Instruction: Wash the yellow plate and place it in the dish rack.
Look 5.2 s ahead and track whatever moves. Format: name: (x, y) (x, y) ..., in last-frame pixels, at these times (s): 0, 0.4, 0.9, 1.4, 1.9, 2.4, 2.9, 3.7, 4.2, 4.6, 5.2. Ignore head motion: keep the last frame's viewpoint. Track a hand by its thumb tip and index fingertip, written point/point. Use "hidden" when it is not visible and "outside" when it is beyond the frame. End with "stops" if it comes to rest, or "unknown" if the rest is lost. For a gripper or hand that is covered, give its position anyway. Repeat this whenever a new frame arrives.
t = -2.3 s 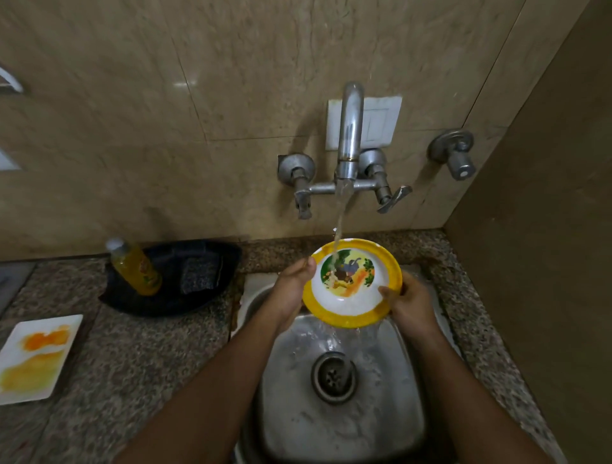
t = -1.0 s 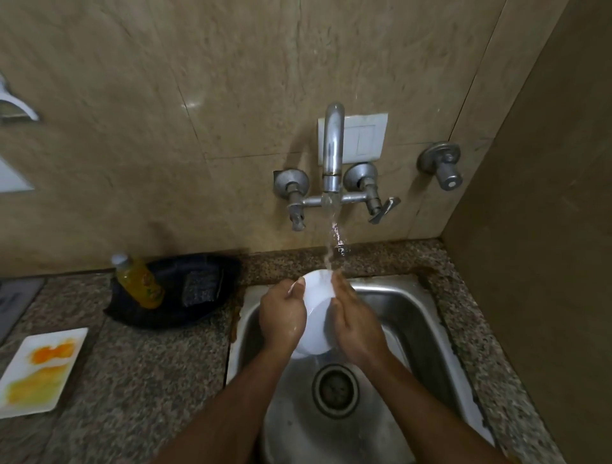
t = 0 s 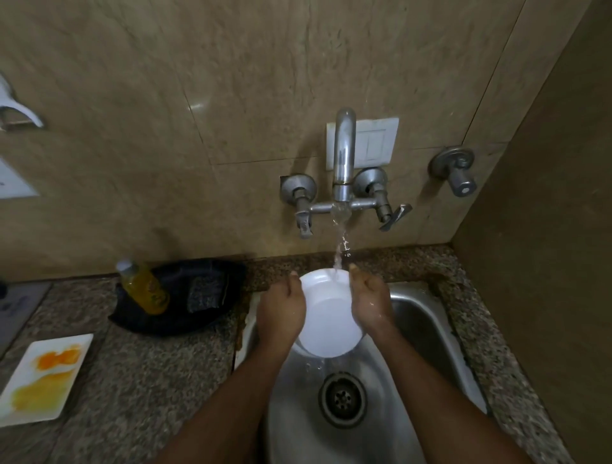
yellow-rimmed cartoon plate: (328, 313) (313, 315) (315, 308) (317, 307) (314, 316) (317, 310) (317, 309) (313, 311) (315, 314) (323, 324) (317, 313)
left hand: (287, 269)/(292, 287) (283, 262)/(293, 286) (269, 268)/(281, 287) (265, 289)/(274, 294) (290, 261)/(298, 290) (280, 268)/(292, 292) (266, 295)/(280, 297) (290, 264)/(291, 290) (269, 278)/(285, 298) (286, 274)/(301, 299) (287, 266)/(295, 302)
right hand: (352, 262)/(344, 286) (316, 301)/(312, 270) (332, 301)/(333, 271) (353, 273)/(343, 279) (317, 308)/(311, 277) (332, 302)/(332, 273) (354, 290)/(355, 271) (325, 305)/(324, 273) (338, 299)/(340, 272) (344, 284)/(340, 280) (337, 294)/(341, 268)

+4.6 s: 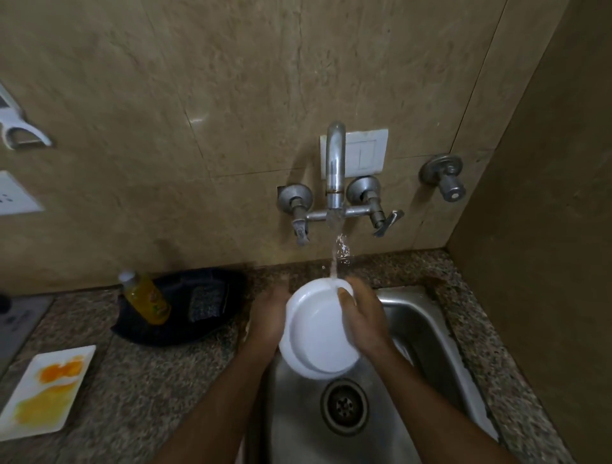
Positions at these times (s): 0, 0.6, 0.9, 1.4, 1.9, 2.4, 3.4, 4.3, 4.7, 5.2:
yellow-rimmed cartoon plate: (321, 328) (315, 317) (314, 318) (319, 315) (326, 319) (334, 302) (332, 304) (336, 316) (332, 317) (309, 352)
left hand: (285, 280)/(300, 304) (285, 272)/(293, 307) (272, 280)/(285, 302) (271, 287)/(278, 306) (289, 285)/(302, 311) (291, 270)/(300, 291) (292, 294)/(299, 294) (303, 324)/(312, 301) (294, 286)/(311, 299) (287, 326)/(290, 313)
right hand: (341, 288)/(337, 285) (335, 299)/(338, 273) (340, 299)/(346, 272) (344, 299)/(361, 274) (324, 331)/(330, 287) (319, 321)/(321, 280) (371, 298)/(360, 291) (367, 306)/(371, 281) (384, 267)/(387, 255) (380, 228)/(380, 224)

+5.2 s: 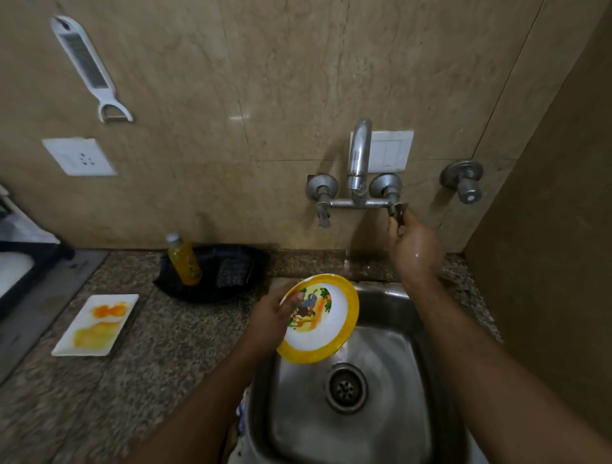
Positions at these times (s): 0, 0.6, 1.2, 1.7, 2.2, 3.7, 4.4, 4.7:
yellow-rimmed cartoon plate: (318, 319) (313, 310) (317, 315) (318, 311) (314, 309) outside outside outside
left hand: (301, 292)/(305, 284) (282, 317)/(291, 284) (285, 316)/(294, 290) (281, 314)/(284, 289) (277, 313)/(278, 294) outside outside outside
right hand: (394, 218)/(395, 215) (349, 303)/(341, 286) (354, 328)/(348, 298) (360, 320)/(354, 298) (356, 320)/(350, 296) outside outside outside

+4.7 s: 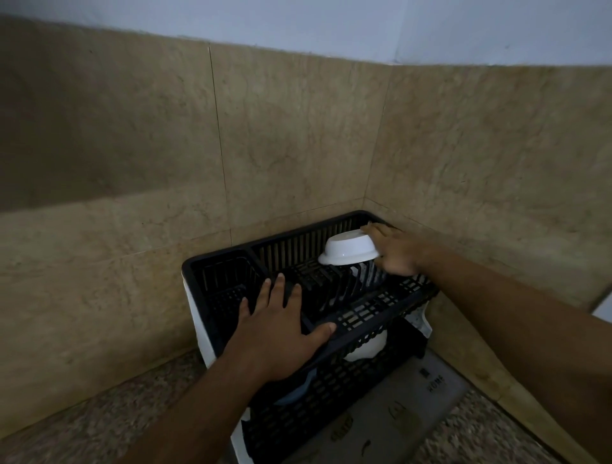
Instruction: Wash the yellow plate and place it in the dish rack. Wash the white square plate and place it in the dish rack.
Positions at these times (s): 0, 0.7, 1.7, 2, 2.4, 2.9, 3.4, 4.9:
left hand: (331, 323)/(298, 278) (403, 404)/(379, 366) outside outside unknown
right hand: (373, 260)/(365, 224) (511, 393)/(495, 388) outside outside unknown

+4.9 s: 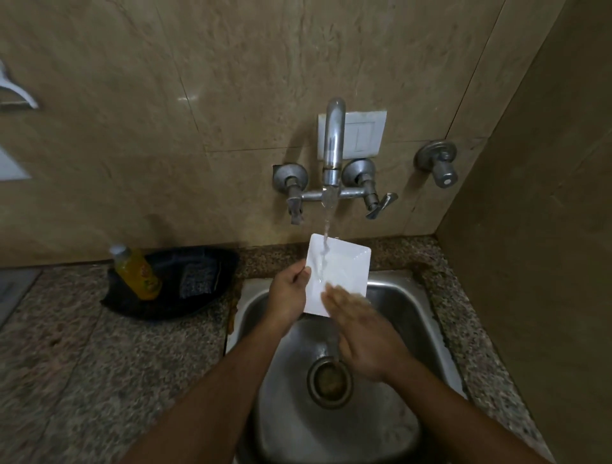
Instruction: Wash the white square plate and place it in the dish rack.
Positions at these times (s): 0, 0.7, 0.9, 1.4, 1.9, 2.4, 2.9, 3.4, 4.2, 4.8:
white square plate: (337, 276) (340, 301) (332, 315) (331, 312) (335, 305) (340, 304) (348, 283) (350, 275) (337, 317) (343, 313)
left hand: (307, 268)/(311, 260) (309, 282)/(316, 278) (303, 286)/(314, 284) (312, 274)/(319, 280) (306, 285)/(315, 284) (307, 279)/(320, 288) (313, 268)/(325, 269) (312, 260)/(319, 255) (317, 274)/(325, 280) (312, 275)/(327, 280)
right hand: (338, 335)/(326, 292) (327, 310)/(334, 275) (330, 322)/(323, 286) (354, 296)/(350, 288) (357, 312)/(370, 279) (314, 326)/(317, 285) (313, 317)/(312, 279) (322, 323)/(311, 284) (363, 294)/(363, 289) (316, 311)/(317, 275)

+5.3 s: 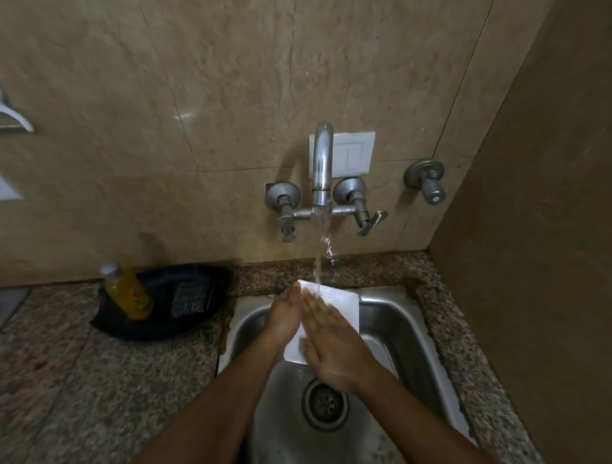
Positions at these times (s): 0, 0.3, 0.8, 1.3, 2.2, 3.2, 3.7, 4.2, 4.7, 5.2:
white square plate: (322, 322) (318, 326) (305, 312) (295, 306) (307, 281) (353, 292) (339, 314) (328, 303) (337, 313) (321, 307)
left hand: (296, 284)/(311, 290) (291, 287)/(302, 290) (276, 273)/(286, 279) (267, 269)/(278, 280) (271, 254)/(282, 254) (318, 266)/(334, 275) (311, 281)/(326, 286) (300, 267)/(303, 272) (298, 280)/(312, 295) (293, 289)/(307, 315)
right hand: (307, 337)/(306, 295) (310, 330)/(307, 292) (302, 323)/(310, 281) (300, 323)/(309, 285) (311, 347)/(308, 300) (327, 332)/(325, 286) (328, 324)/(317, 285) (344, 313)/(340, 306) (357, 319)/(355, 317) (349, 319)/(343, 312)

